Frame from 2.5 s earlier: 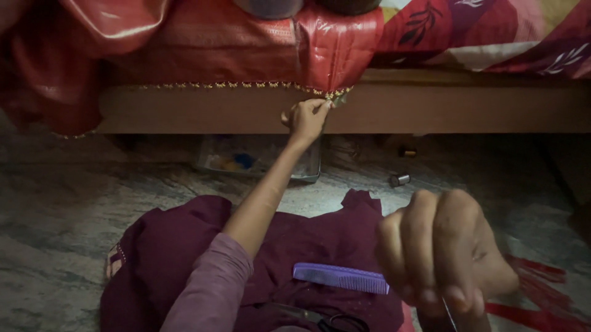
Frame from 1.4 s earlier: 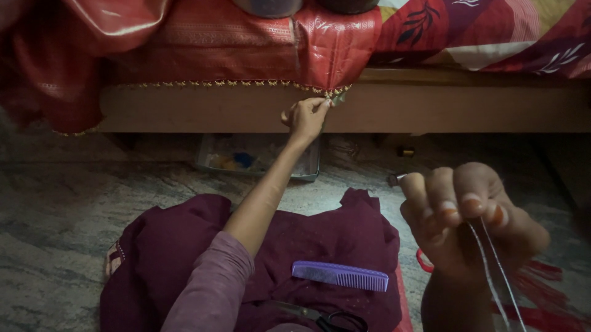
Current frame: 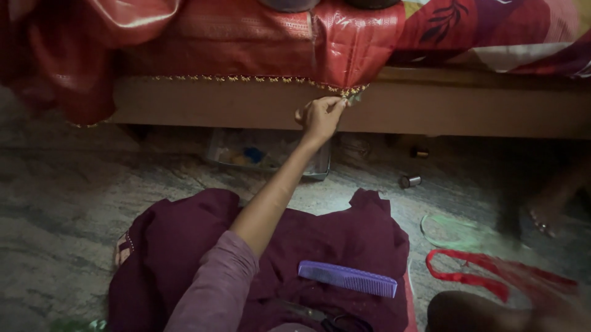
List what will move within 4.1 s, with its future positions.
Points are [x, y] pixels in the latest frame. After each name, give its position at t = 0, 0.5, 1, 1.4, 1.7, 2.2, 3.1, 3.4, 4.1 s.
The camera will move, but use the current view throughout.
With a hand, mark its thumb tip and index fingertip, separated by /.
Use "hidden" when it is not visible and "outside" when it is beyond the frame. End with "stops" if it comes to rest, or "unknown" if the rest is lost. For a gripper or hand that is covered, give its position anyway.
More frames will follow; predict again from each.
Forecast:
green thread bundle: [346, 101] [347, 102] [345, 101] [344, 103] [335, 124] [337, 119] [340, 107] [338, 106] [333, 104]
thin silver-white thread: hidden hidden [375, 322] [365, 135] [344, 106] [347, 105] [344, 94] [341, 96] [334, 99]
left hand: [345, 100]/[346, 103] [347, 100]/[347, 104] [342, 101]/[344, 103] [341, 101]/[343, 103] [340, 104]/[345, 107] [346, 104]/[347, 104] [341, 105]/[340, 106] [339, 109]/[338, 109] [337, 104]/[334, 108]

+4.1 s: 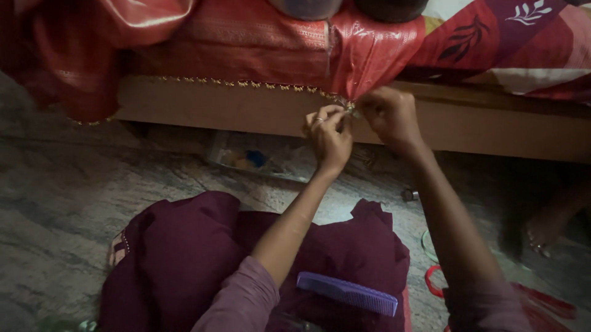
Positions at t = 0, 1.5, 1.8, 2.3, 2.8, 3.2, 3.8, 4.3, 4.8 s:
green thread bundle: [349, 113] [349, 111] [353, 110] [353, 108] [353, 107] [354, 110] [359, 107] [357, 106] [355, 124]
thin silver-white thread: [352, 108] [352, 109] [354, 108] [355, 106] [355, 104] [356, 108] [365, 107] [363, 104] [360, 115]
right hand: [364, 104]/[358, 101] [361, 111]/[357, 106] [357, 115]/[353, 109] [346, 87]/[342, 86] [372, 99]/[368, 100] [359, 117]/[358, 112] [379, 113]/[373, 106] [371, 105]/[367, 104] [371, 107]/[369, 106]

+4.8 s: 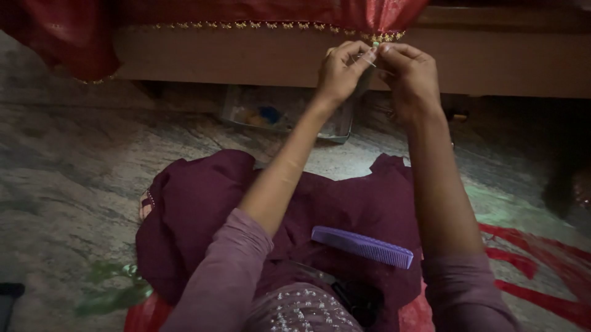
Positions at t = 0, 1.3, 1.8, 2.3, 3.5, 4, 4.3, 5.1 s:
green thread bundle: [368, 72] [373, 74] [378, 68] [376, 62] [376, 77] [374, 77] [374, 71] [378, 65]
thin silver-white thread: [372, 61] [384, 37] [387, 36] hidden hidden [378, 39] [386, 40] [382, 44]
left hand: [373, 52]/[371, 56] [379, 34]/[379, 33] [385, 28]/[378, 25] [382, 27]/[376, 42] [386, 36]/[388, 27] [387, 36]/[382, 34] [383, 32]/[380, 37] [375, 36]/[378, 44]
right hand: [385, 48]/[383, 47] [395, 36]/[390, 40] [390, 42]/[393, 43] [392, 30]/[391, 26] [383, 43]/[384, 39] [384, 45]/[390, 33] [382, 50]/[396, 37] [386, 47]/[390, 40]

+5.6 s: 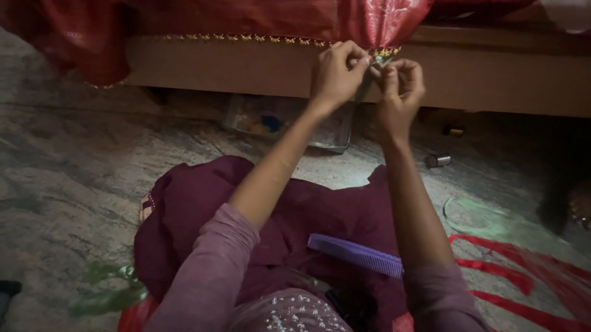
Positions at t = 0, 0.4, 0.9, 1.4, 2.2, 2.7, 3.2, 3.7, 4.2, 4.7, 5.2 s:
black-handled scissors: [325, 290] [325, 290] [325, 290] [325, 290] [325, 290] [325, 290] [325, 290] [325, 290] [325, 290] [328, 296] [414, 234]
green thread bundle: [367, 81] [362, 91] [365, 97] [374, 83] [366, 92] [366, 92] [366, 92] [354, 97] [352, 95] [364, 74] [373, 72]
thin silver-white thread: [378, 61] [380, 68] [377, 65] [376, 72] [377, 69] [379, 67] [369, 68] [363, 80] [362, 78] [366, 67] [370, 65]
left hand: [366, 58]/[361, 58] [375, 65]/[375, 62] [373, 65]/[375, 61] [370, 67]/[367, 65] [364, 53]/[368, 57] [383, 47]/[375, 70] [352, 55]/[364, 62] [361, 78]/[361, 85] [357, 84]/[359, 86] [363, 77]/[362, 78] [359, 72]/[362, 71]
right hand: [390, 66]/[391, 65] [387, 75]/[388, 74] [383, 67]/[389, 59] [387, 70]/[387, 65] [400, 70]/[404, 64] [395, 64]/[394, 63] [386, 66]/[387, 67] [363, 88]/[366, 88] [348, 174]/[345, 170] outside/[348, 306] [397, 246]/[401, 252]

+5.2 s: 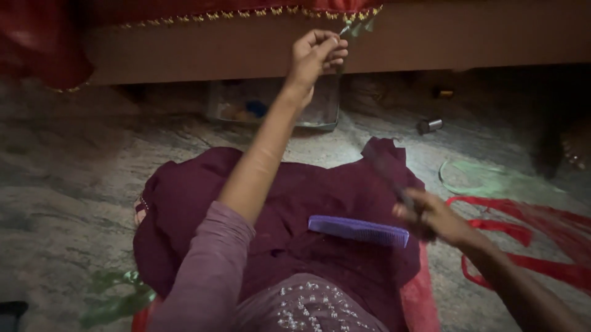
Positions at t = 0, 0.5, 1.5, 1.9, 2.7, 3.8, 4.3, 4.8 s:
black-handled scissors: [403, 196] [385, 118] [384, 145] [392, 144] [436, 115] [433, 122] [437, 99] [431, 73]
green thread bundle: [344, 33] [336, 38] [324, 43] [338, 58] [338, 68] [336, 54] [329, 58] [323, 58]
left hand: [334, 39]/[338, 38] [329, 45]/[333, 44] [330, 34]/[312, 21] [346, 33]/[342, 41] [354, 35]/[363, 35] [354, 26]/[357, 28] [342, 39]/[349, 41] [335, 48]/[342, 47]
right hand: [393, 213]/[398, 218] [409, 141]/[409, 159] [391, 166]/[399, 175] [403, 172]/[409, 187] [441, 154]/[452, 149] [436, 157]/[448, 151] [446, 138]/[468, 127] [443, 119]/[466, 95]

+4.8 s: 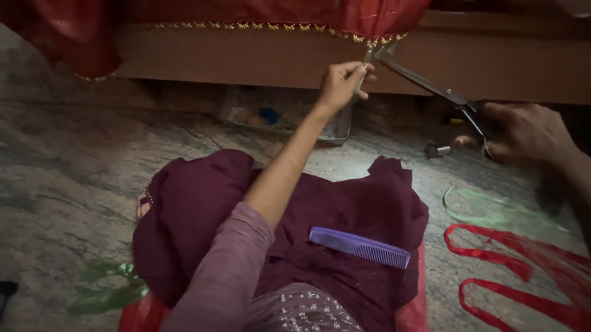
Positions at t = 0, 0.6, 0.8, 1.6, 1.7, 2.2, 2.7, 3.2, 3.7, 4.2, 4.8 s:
black-handled scissors: [459, 102] [443, 92] [445, 95] [444, 96] [442, 96] [451, 161] [323, 264] stops
green thread bundle: [362, 76] [360, 81] [359, 84] [359, 87] [359, 88] [338, 94] [340, 101] [350, 173] [260, 218] [264, 210] [264, 210]
left hand: [365, 66]/[372, 66] [366, 67]/[375, 73] [366, 71]/[374, 75] [365, 70]/[373, 72] [367, 70]/[373, 73] [341, 81]/[348, 81] [342, 85]/[349, 84] [310, 97]/[315, 94] [332, 82]/[319, 67] [357, 28]/[373, 31] [338, 27]/[375, 49]
right hand: [464, 148]/[487, 127] [460, 134]/[472, 108] [473, 132]/[471, 98] [479, 132]/[478, 99] [475, 135]/[477, 105] [467, 184]/[476, 173] [345, 222]/[348, 210] [352, 182]/[351, 194] [251, 252]/[261, 266] [415, 71]/[447, 34] [387, 83]/[393, 52]

